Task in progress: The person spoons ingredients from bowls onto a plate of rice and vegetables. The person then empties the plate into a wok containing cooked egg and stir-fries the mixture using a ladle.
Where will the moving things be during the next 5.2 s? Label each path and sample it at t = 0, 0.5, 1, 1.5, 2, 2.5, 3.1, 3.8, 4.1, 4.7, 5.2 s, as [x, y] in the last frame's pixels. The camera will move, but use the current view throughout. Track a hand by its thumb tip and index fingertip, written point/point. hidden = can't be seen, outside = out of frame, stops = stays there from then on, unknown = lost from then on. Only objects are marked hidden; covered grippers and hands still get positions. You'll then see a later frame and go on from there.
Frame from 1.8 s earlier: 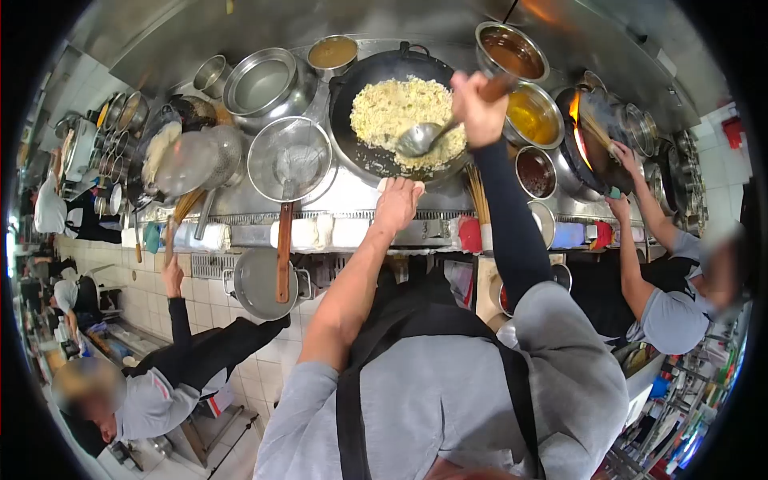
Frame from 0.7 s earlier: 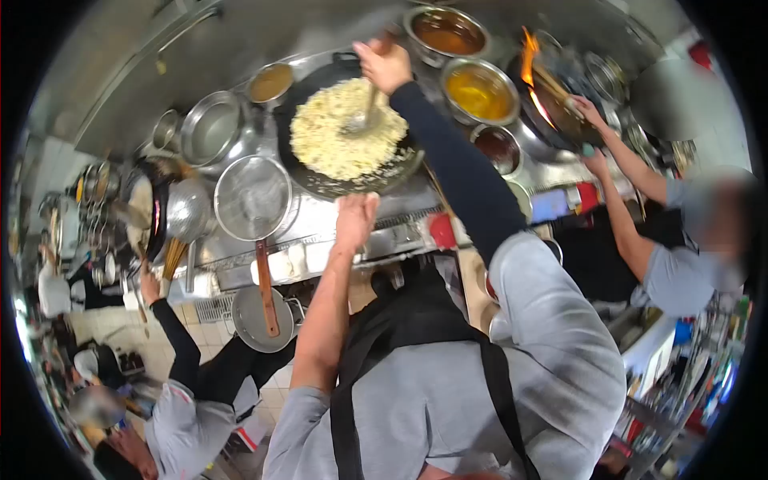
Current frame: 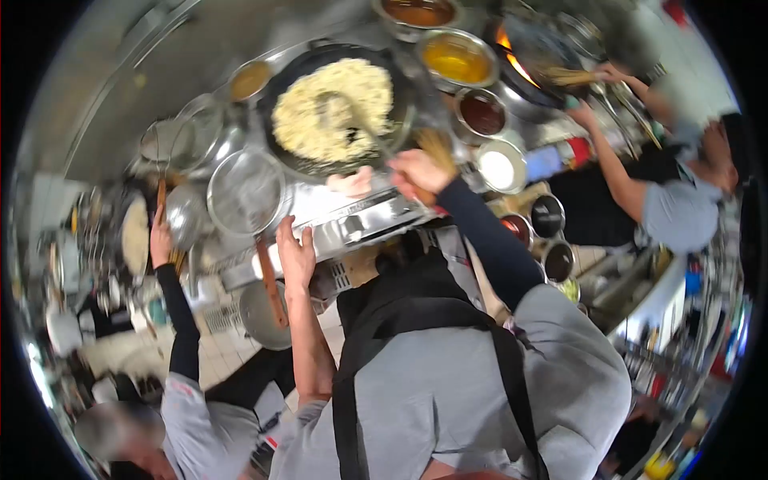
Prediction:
black wok with fried rice: [335, 112] [335, 112] [335, 112] [335, 112] [345, 140] [335, 127] [334, 109] [337, 111] [333, 109] [338, 138] [334, 109]
long metal ladle: [372, 142] [391, 145] [327, 138] [396, 126] [396, 171] [412, 152] [359, 146] [370, 150] [358, 134] [380, 150] [388, 117]
pink cloth: [350, 182] [350, 182] [350, 182] [369, 177] [356, 188] [347, 190] [340, 179] [345, 177] [341, 176] [363, 224] [341, 176]
left hand: [305, 231]/[289, 218] [268, 287]/[256, 288] [317, 250]/[304, 242] [360, 190]/[351, 179] [373, 184]/[366, 190] [364, 198]/[360, 201] [354, 183]/[350, 184] [360, 174]/[353, 183] [356, 172]/[350, 179] [381, 222]/[376, 226] [357, 178]/[351, 180]
right hand: [393, 165]/[395, 177] [428, 183]/[424, 159] [366, 164]/[363, 155] [446, 154]/[435, 134] [468, 208]/[455, 204] [483, 188]/[472, 167] [380, 191]/[374, 186] [407, 193]/[394, 156] [383, 168]/[380, 145] [416, 193]/[413, 183] [423, 138]/[424, 127]

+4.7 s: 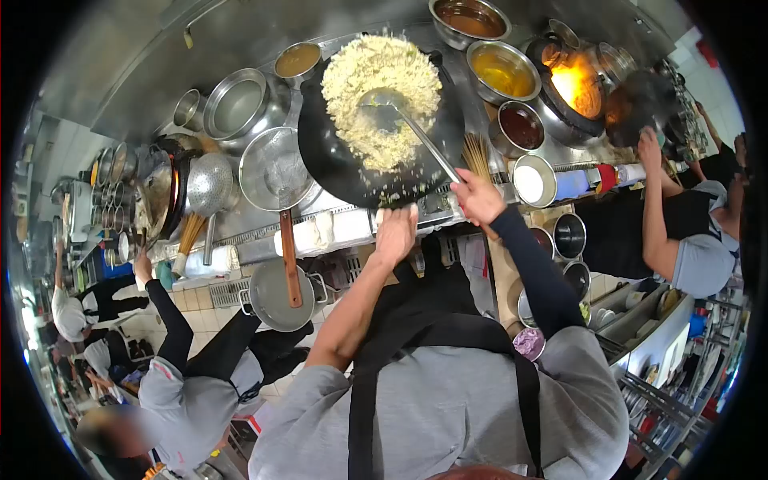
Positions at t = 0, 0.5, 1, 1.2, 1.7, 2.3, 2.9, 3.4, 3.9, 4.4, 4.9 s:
black wok with fried rice: [380, 130] [379, 101] [380, 104] [380, 104] [380, 104] [380, 104] [380, 104] [380, 104] [380, 104] [381, 142] [378, 102]
long metal ladle: [427, 143] [437, 114] [426, 152] [439, 160] [449, 162] [423, 123] [388, 103] [465, 161] [409, 151] [428, 152] [427, 118]
pink cloth: [396, 215] [380, 165] [381, 172] [375, 154] [409, 182] [413, 211] stops
rolled white cloth: [324, 229] [324, 229] [324, 229] [324, 229] [324, 229] [321, 224] [337, 231] [351, 216] [367, 168] [384, 228] [369, 165]
left hand: [416, 214]/[409, 218] [398, 169]/[391, 170] [376, 182]/[383, 163] [358, 165]/[362, 155] [406, 202]/[408, 187] [338, 225]/[309, 213] [329, 218]/[338, 217] [341, 194]/[355, 196] [386, 165]/[386, 167] [398, 218]/[399, 217] [383, 160]/[385, 164]
right hand: [457, 188]/[454, 180] [467, 140]/[469, 129] [456, 205]/[454, 185] [461, 207]/[457, 192] [475, 219]/[473, 209] [436, 153]/[435, 148] [401, 126]/[400, 121] [506, 194]/[499, 170] [445, 191]/[439, 165] [460, 193]/[457, 172] [447, 159]/[449, 133]

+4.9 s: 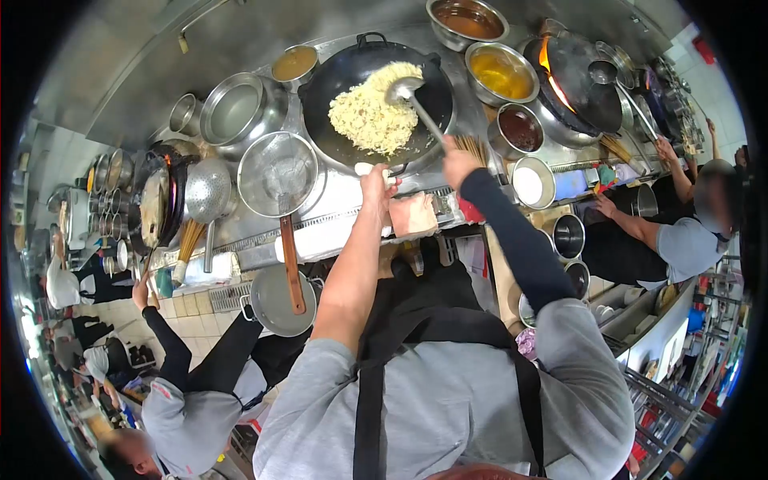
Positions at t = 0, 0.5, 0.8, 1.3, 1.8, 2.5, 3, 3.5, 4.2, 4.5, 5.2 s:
black wok with fried rice: [377, 106] [376, 104] [379, 122] [380, 139] [379, 105] stops
long metal ladle: [427, 122] [412, 119] [416, 166] [432, 148] [403, 141] [427, 126] [409, 121] [469, 157] [417, 111] [386, 109] [448, 128]
rolled white cloth: [370, 170] [371, 171] [375, 187] [385, 225] [382, 223] [354, 358] [346, 310] [331, 337] [330, 299] [343, 275] [382, 186]
left hand: [384, 165]/[386, 169] [386, 165]/[388, 171] [390, 177]/[391, 179] [397, 210]/[400, 207] [374, 201]/[381, 208] [366, 352]/[363, 357] [361, 312]/[351, 312] [343, 339]/[337, 335] [346, 297]/[339, 297] [357, 275]/[350, 275] [366, 169]/[384, 177]
right hand: [448, 163]/[449, 137] [433, 159]/[432, 140] [456, 209]/[448, 183] [475, 192]/[472, 176] [424, 175]/[427, 160] [446, 165]/[446, 143] [430, 157]/[426, 141] [508, 203]/[505, 183] [429, 139]/[427, 136] [400, 134]/[402, 122] [476, 163]/[470, 142]

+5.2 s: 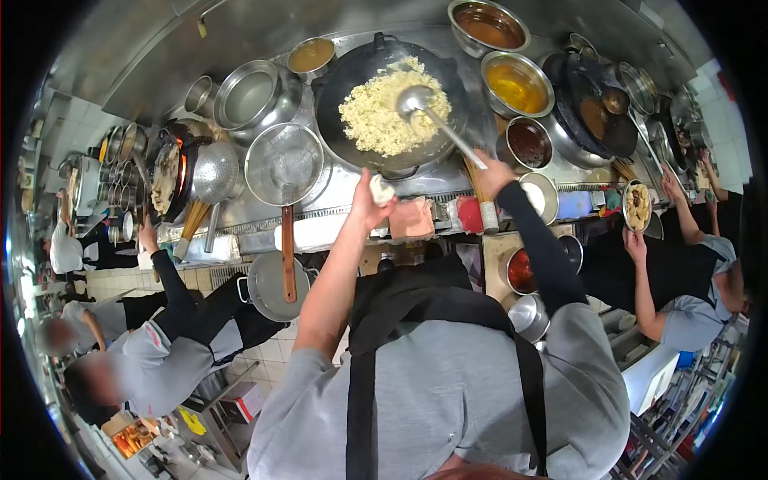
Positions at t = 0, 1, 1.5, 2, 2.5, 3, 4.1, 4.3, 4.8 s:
black wok with fried rice: [390, 107] [386, 118] [388, 105] [389, 122] [390, 148] [392, 107] [392, 107] [393, 104] [383, 144]
long metal ladle: [454, 137] [459, 185] [420, 161] [416, 170] [440, 158] [417, 137] [417, 126] [435, 159] [418, 191]
rolled white cloth: [380, 190] [371, 178] [375, 172] [379, 185] [391, 238] [386, 212] [379, 191] [379, 172] [374, 200]
left hand: [367, 170]/[384, 179] [384, 174]/[385, 176] [387, 168]/[391, 172] [391, 180]/[392, 181] [404, 225]/[410, 223] [379, 192]/[387, 199] [362, 169]/[380, 181] [394, 165]/[396, 170] [382, 187]/[383, 189]
right hand: [478, 175]/[474, 153] [502, 224]/[495, 195] [452, 198]/[449, 169] [450, 215]/[446, 188] [481, 209]/[478, 189] [438, 166]/[444, 157] [440, 162]/[442, 154] [461, 186]/[460, 172] [456, 236]/[449, 224]

